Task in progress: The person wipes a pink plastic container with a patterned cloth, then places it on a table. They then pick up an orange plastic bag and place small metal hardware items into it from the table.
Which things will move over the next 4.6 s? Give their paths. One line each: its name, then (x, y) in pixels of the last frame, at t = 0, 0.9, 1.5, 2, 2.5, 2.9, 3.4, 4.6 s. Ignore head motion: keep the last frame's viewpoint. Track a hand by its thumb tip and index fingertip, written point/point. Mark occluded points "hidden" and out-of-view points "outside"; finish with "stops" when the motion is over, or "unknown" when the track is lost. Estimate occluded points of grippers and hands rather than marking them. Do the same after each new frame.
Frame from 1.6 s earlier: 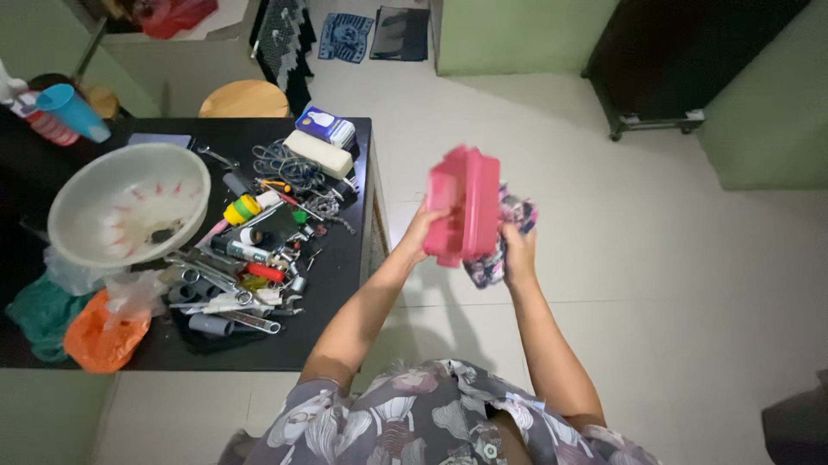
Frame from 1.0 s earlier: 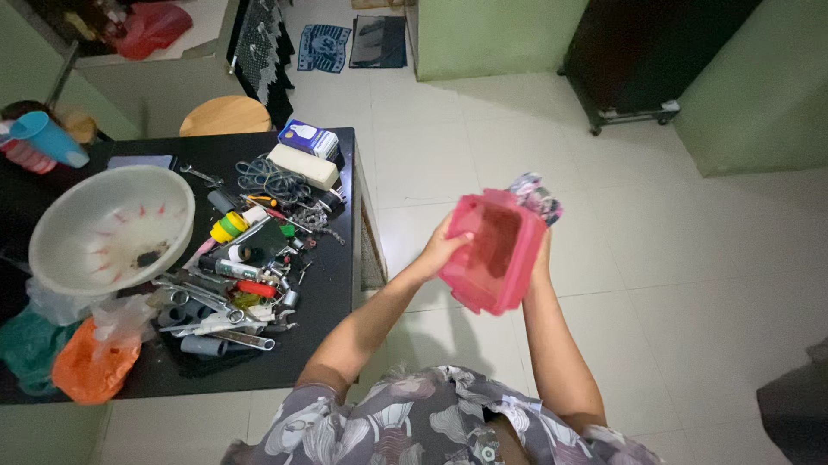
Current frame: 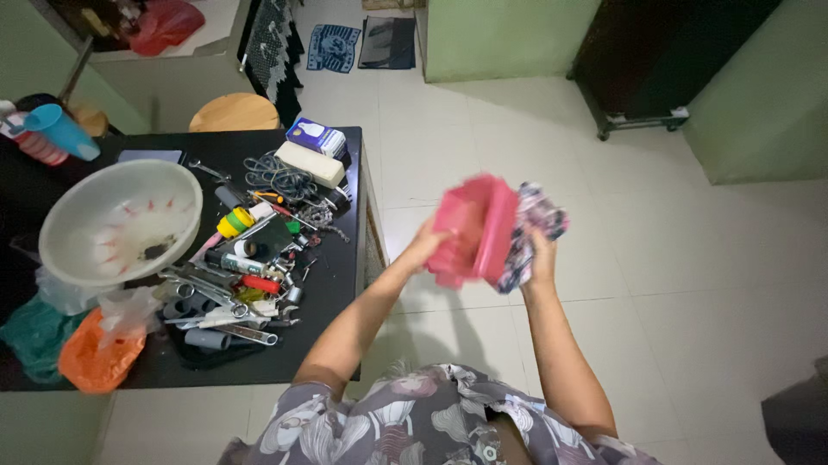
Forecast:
pink plastic container: (474, 231) (474, 252) (489, 240) (481, 207) (459, 266) (449, 252) (465, 226) (412, 223)
floral patterned cloth: (532, 232) (548, 235) (535, 212) (471, 275) (527, 251) (525, 252) (524, 241) (434, 224)
left hand: (454, 233)/(454, 214) (446, 239)/(447, 211) (456, 231)/(449, 208) (443, 207)/(424, 186) (442, 236)/(443, 196) (428, 228)/(429, 184) (428, 208)/(422, 179) (401, 215)/(388, 211)
right hand: (528, 225)/(522, 209) (542, 232)/(544, 221) (520, 219)/(494, 210) (494, 224)/(474, 215) (521, 242)/(518, 232) (519, 248)/(514, 234) (524, 230)/(523, 223) (423, 219)/(431, 197)

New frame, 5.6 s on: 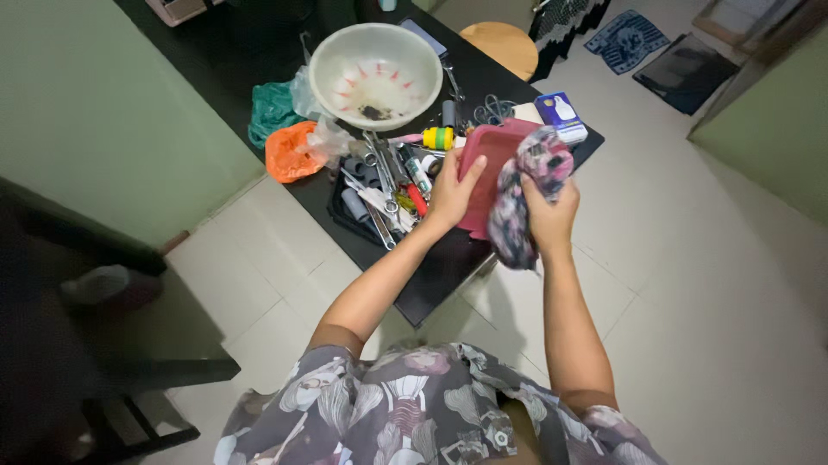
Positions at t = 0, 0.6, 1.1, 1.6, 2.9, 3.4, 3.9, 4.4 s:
pink plastic container: (494, 174) (473, 34) (493, 30) (475, 53) (459, 35) stops
floral patterned cloth: (528, 194) (594, 108) (614, 85) (568, 79) (305, 164) (211, 58) (247, 22) (236, 27)
orange plastic bag: (295, 151) (295, 151) (295, 151) (295, 151) (295, 151) (295, 151) (295, 151) (249, 107)
left hand: (486, 159)/(477, 148) (440, 35)/(413, 31) (475, 17)/(434, 24) (449, 54)/(423, 50) (313, 171)/(280, 160) (199, 52)/(173, 79) (261, 63)/(243, 51) (248, 129)/(221, 106)
right hand: (519, 185)/(526, 169) (644, 82)/(626, 70) (663, 67)/(640, 54) (603, 54)/(578, 45) (325, 161)/(325, 138) (356, 134)/(352, 112) (386, 129)/(379, 120) (371, 155)/(364, 147)

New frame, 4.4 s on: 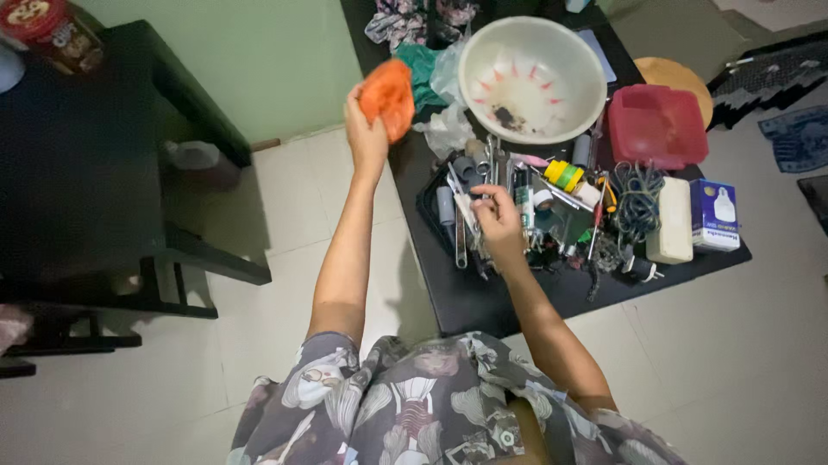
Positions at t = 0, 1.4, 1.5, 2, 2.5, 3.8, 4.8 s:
orange plastic bag: (387, 99) (493, 212) (490, 223) (506, 263) (506, 283) (409, 233) (420, 241)
white and green tube with black cap: (524, 196) (524, 196) (524, 196) (524, 196) (524, 196) (524, 196) (513, 170)
left hand: (374, 116)/(361, 86) (476, 223)/(486, 207) (483, 231)/(491, 200) (487, 256)/(500, 230) (495, 275)/(501, 259) (378, 236)/(386, 217) (393, 240)/(404, 222)
right hand: (476, 203)/(473, 192) (485, 239)/(480, 221) (476, 239)/(483, 217) (483, 264)/(496, 262) (490, 293)/(496, 280) (544, 222)/(547, 206) (507, 176)/(526, 159)

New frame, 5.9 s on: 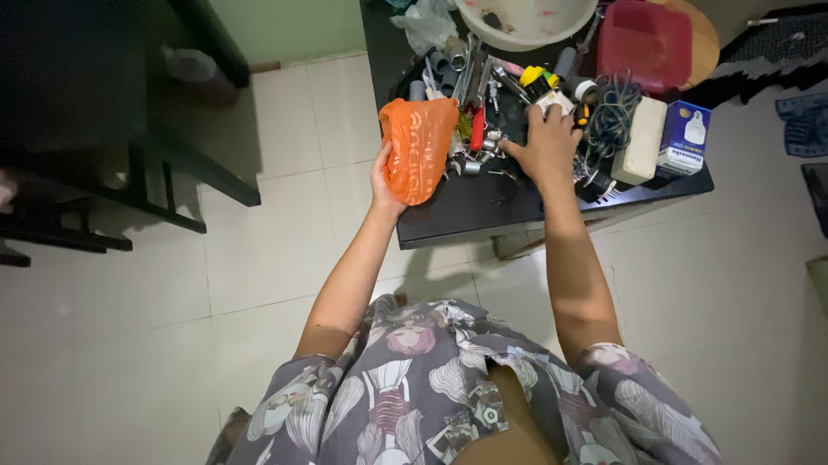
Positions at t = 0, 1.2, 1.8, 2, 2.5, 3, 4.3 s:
orange plastic bag: (418, 147) (436, 153) (440, 155) (439, 151) (440, 150) (462, 178) (475, 191)
dark phone screen panel: hidden (580, 27) (505, 10) stops
left hand: (387, 143)/(407, 132) (405, 137)/(423, 122) (411, 141)/(429, 128) (410, 139)/(429, 126) (408, 140)/(427, 128) (435, 156)/(443, 151) (453, 184)/(462, 171)
right hand: (503, 145)/(530, 113) (588, 63)/(578, 51) (563, 25)/(568, 13) (518, 106)/(514, 103) (505, 137)/(493, 124) (524, 123)/(525, 112) (512, 150)/(528, 139)

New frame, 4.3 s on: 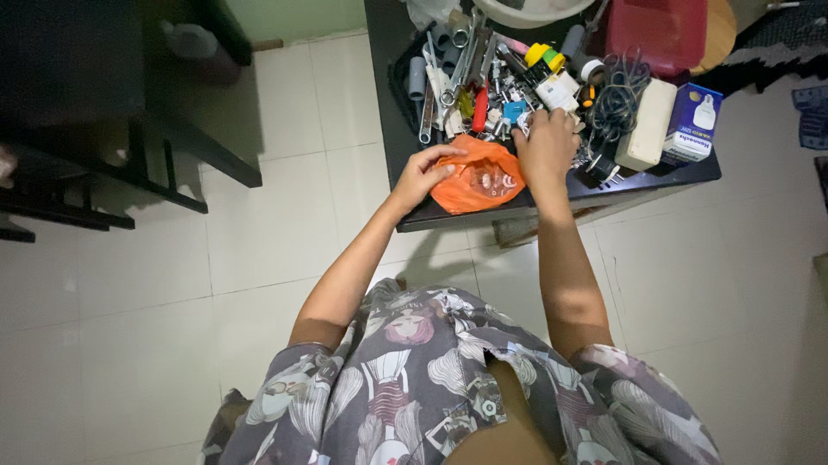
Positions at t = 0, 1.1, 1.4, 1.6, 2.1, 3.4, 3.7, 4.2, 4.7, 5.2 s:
orange plastic bag: (476, 176) (457, 161) (453, 162) (453, 164) (459, 167) (471, 177) (474, 178) (474, 174) (481, 172) (487, 165)
small blue plastic piece: (515, 111) (515, 111) (515, 111) (515, 111) hidden (652, 12) hidden hidden hidden hidden
silver metal bolt: hidden hidden hidden (518, 105) (479, 136) (471, 171) (471, 171) (471, 171) (471, 171) hidden
small white fitting: hidden hidden hidden hidden hidden hidden hidden (491, 116) (520, 112) (486, 164)
left hand: (453, 168)/(463, 155) (426, 145)/(438, 134) (423, 144)/(433, 133) (424, 145)/(435, 135) (431, 149)/(442, 136) (445, 152)/(451, 137) (446, 155)/(452, 140) (450, 158)/(445, 133) (466, 182)/(446, 145) (452, 183)/(470, 150)
right hand: (516, 133)/(532, 122) (506, 116)/(517, 101) (499, 115)/(508, 102) (505, 100)/(515, 95) (480, 127)/(482, 118) (657, 11)/(659, 14) (655, 11)/(661, 6) (491, 119)/(498, 109) (520, 114)/(526, 106) (487, 169)/(490, 160)

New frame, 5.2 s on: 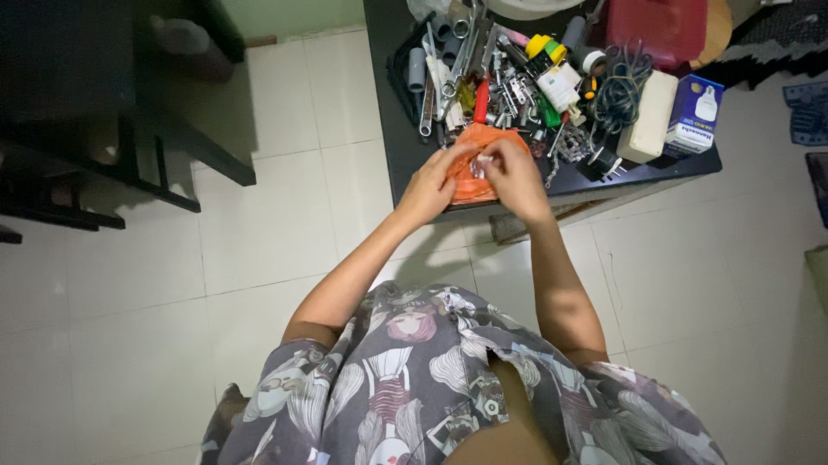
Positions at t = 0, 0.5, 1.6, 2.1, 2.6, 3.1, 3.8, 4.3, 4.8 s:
orange plastic bag: (485, 161) (471, 164) (482, 167) (480, 167) (481, 164) (467, 156) (474, 170) (455, 226) (460, 231)
left hand: (451, 180)/(469, 147) (462, 166)/(464, 139) (460, 153)/(459, 149) (458, 149)/(459, 146) (457, 148)/(459, 144) (447, 132)/(453, 127) (459, 173)/(447, 151) (443, 212)/(450, 213) (458, 218)/(466, 220)
right hand: (485, 166)/(488, 157) (485, 164)/(479, 154) (520, 69)/(523, 65) (518, 71)/(523, 66) (517, 61)/(521, 58) (481, 135)/(484, 121) (503, 154)/(499, 159) (472, 212)/(478, 195) (483, 222)/(484, 215)

